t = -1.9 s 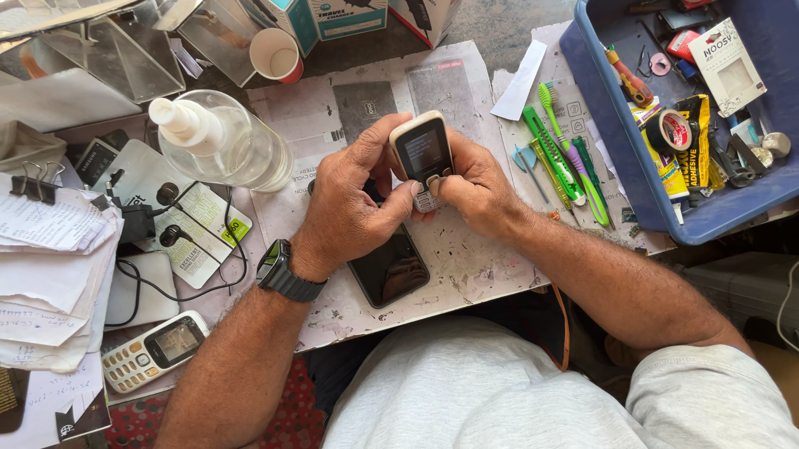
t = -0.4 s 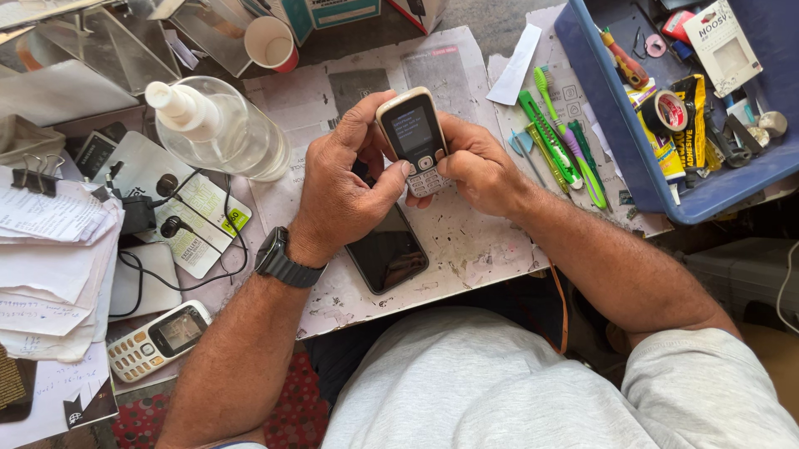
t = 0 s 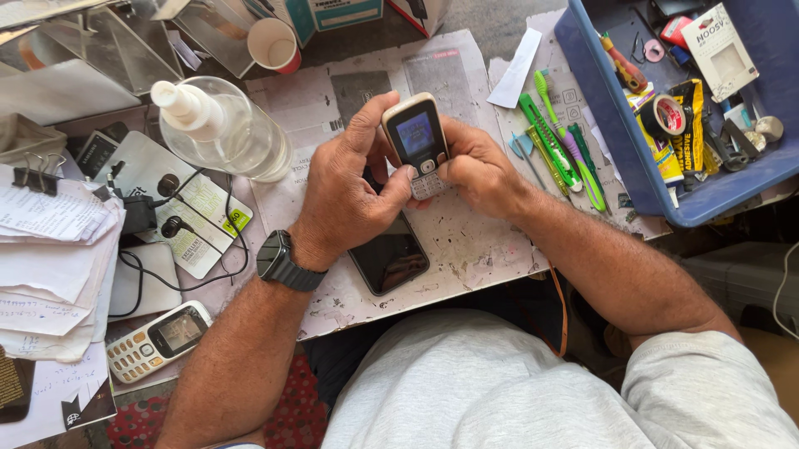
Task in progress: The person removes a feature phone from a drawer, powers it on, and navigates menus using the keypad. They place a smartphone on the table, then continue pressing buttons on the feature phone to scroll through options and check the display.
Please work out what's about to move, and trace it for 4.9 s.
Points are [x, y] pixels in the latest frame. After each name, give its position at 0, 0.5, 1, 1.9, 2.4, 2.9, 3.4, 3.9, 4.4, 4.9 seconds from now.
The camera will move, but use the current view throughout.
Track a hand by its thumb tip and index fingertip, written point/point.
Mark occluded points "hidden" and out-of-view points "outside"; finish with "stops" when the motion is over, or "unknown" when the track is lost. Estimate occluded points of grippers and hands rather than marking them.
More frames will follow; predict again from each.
right hand: [451, 175]/[403, 141] [442, 179]/[405, 138] [440, 172]/[403, 130] [441, 175]/[402, 143] [435, 177]/[405, 139] [436, 175]/[405, 138] [440, 179]/[404, 142] stops

